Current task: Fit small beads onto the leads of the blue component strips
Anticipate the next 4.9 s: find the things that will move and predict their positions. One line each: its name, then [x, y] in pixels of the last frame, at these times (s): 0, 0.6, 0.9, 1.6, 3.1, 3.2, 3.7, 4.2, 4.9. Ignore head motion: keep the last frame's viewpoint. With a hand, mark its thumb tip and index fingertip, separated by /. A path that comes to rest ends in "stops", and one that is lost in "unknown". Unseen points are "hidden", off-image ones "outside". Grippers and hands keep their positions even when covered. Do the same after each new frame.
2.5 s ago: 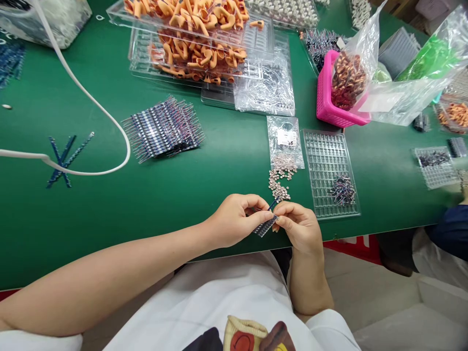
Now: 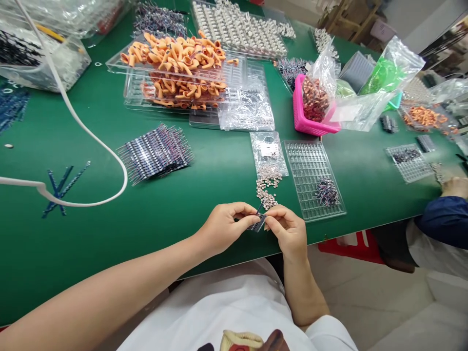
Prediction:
dark blue component strip with leads: [257, 223] [264, 233] [259, 224] [253, 215] [264, 227] [264, 228] [263, 228] [261, 228] [259, 226]
thin blue circuit stick: [260, 209] [265, 225] [260, 213] [253, 202] [265, 218] [265, 218] [264, 218] [262, 216] [258, 211]
small beaded wire component: hidden [269, 229] [329, 201] hidden hidden hidden hidden hidden hidden
left hand: [260, 218]/[259, 220] [260, 228]/[262, 235] [259, 218]/[258, 226] [256, 209]/[252, 213] [263, 226]/[260, 230] [263, 226]/[260, 230] [262, 225]/[260, 230] [262, 225]/[259, 227] [261, 220]/[255, 221]
right hand: [266, 218]/[265, 218] [272, 229]/[270, 230] [333, 204]/[332, 202] [279, 215]/[274, 212] [273, 215]/[271, 219] [272, 215]/[270, 218] [272, 215]/[272, 216] [270, 216]/[270, 214] [268, 218]/[268, 218]

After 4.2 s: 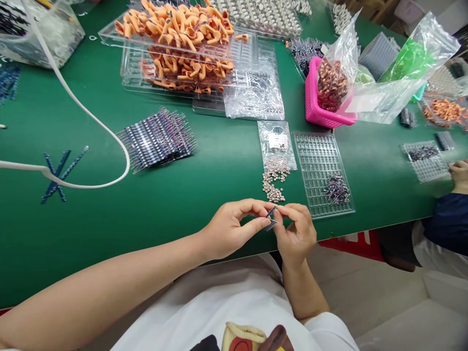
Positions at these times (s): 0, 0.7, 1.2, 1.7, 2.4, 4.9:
thin blue circuit stick: [270, 212] [266, 206] [266, 202] [267, 203] [267, 208] hidden
left hand: [271, 221]/[266, 223] [269, 216]/[263, 216] stops
right hand: [277, 212]/[278, 210] [275, 213]/[276, 214] [276, 214]/[275, 216] [276, 215]/[276, 216] [275, 215]/[275, 215] [48, 171]/[56, 170]

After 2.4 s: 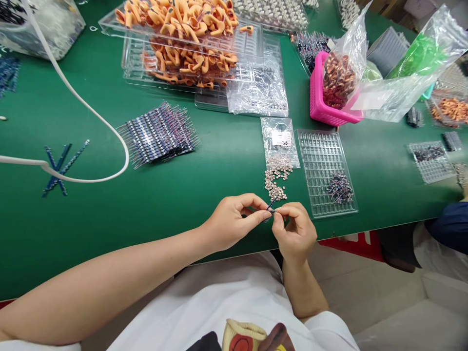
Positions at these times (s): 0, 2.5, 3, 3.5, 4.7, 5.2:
dark blue component strip with leads: [266, 215] hidden hidden hidden [254, 194] [253, 195]
thin blue circuit stick: [269, 206] hidden [273, 186] hidden [252, 175] [253, 176]
right hand: [277, 213]/[277, 214] [49, 164]/[56, 163] outside/[30, 126] [152, 275]/[141, 275] [280, 210]/[273, 203] [280, 211]/[272, 201]

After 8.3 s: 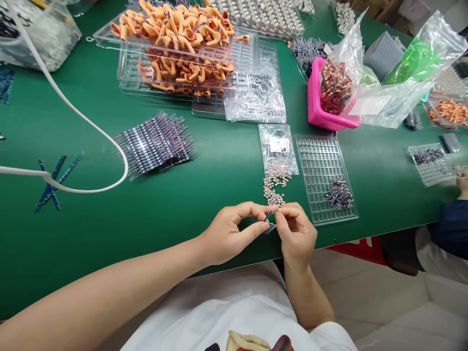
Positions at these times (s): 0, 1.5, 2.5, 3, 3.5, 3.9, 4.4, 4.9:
thin blue circuit stick: [268, 215] [270, 221] [268, 228] [264, 210] [265, 206] stops
left hand: [269, 225]/[263, 227] [269, 229]/[267, 233] [266, 231]/[269, 234] [268, 217]/[263, 220] stops

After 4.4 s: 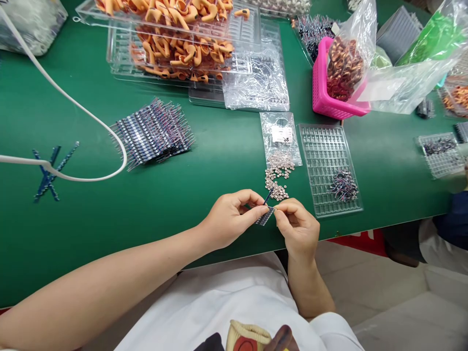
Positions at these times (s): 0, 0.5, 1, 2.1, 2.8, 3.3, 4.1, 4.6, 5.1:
dark blue component strip with leads: [265, 215] [265, 216] [265, 217] [263, 224] [262, 226] [260, 227] [264, 218] [269, 217] [271, 228]
thin blue circuit stick: [267, 198] [267, 198] [267, 198] [268, 204] [268, 205] [266, 206] [268, 203] [272, 204] [276, 216]
left hand: [269, 209]/[264, 211] [270, 208]/[263, 211] [269, 210]/[263, 212] [267, 213]/[264, 220] [266, 215]/[263, 223] [266, 215]/[263, 222] [266, 212]/[266, 215] [268, 212]/[267, 218] [270, 222]/[268, 231]
right hand: [277, 210]/[274, 213] [276, 211]/[273, 214] [276, 211]/[273, 215] [272, 217]/[271, 216] [269, 219]/[268, 219] [269, 217]/[268, 219] [274, 214]/[271, 214] [278, 214]/[274, 216] [279, 225]/[275, 224]

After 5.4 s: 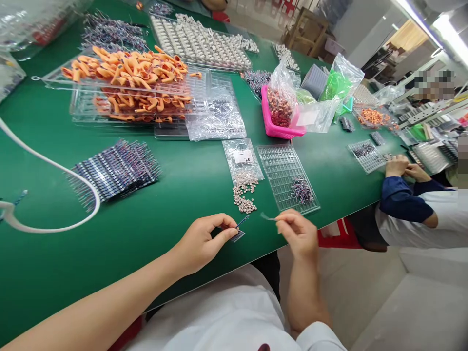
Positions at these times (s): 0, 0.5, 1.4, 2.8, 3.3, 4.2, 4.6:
dark blue component strip with leads: [237, 235] [234, 230] [228, 221] [237, 231] stops
thin blue circuit stick: [242, 221] [237, 217] [232, 205] [240, 221] [240, 221] [245, 226] [245, 226]
small beaded wire component: [269, 217] [308, 195] hidden hidden hidden hidden hidden
left hand: [238, 228]/[237, 236] [236, 223]/[235, 230] [230, 215]/[229, 218] [235, 229]/[235, 231] stops
right hand: [279, 222]/[275, 223] [315, 198]/[313, 196] [252, 216]/[246, 214] [247, 218]/[245, 217] stops

